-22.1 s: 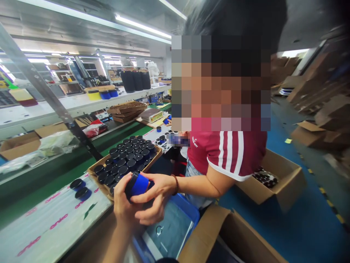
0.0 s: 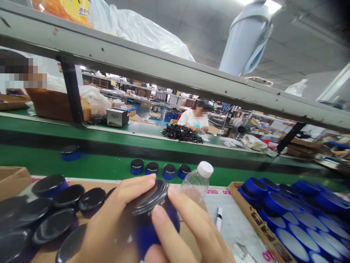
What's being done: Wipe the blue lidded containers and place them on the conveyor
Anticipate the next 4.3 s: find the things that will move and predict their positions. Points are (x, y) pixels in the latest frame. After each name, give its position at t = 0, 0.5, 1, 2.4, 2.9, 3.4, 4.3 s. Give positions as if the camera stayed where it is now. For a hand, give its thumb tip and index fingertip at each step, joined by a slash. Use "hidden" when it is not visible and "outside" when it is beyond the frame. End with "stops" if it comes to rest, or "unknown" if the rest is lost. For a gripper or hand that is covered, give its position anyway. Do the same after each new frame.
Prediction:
blue container with black lid: (153, 216) (145, 210) (115, 178) hidden hidden hidden outside
clear plastic bottle with white cap: (195, 186) (195, 186) (190, 193) (208, 186) stops
left hand: (175, 210)/(160, 174) (142, 208)/(144, 178) (136, 188)/(112, 148) unknown
right hand: (155, 237)/(152, 211) (187, 232)/(187, 218) (182, 197)/(186, 174) (197, 182)/(206, 168) outside outside outside

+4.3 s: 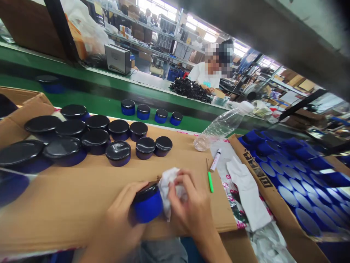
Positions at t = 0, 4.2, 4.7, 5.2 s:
blue container with black lid: (147, 202) (204, 212) (194, 242) outside
white wiping cloth: (171, 188) (227, 196) (210, 218) outside
right hand: (171, 183)/(171, 186) (222, 190)/(201, 186) (210, 205)/(179, 199) (225, 260)/(197, 223)

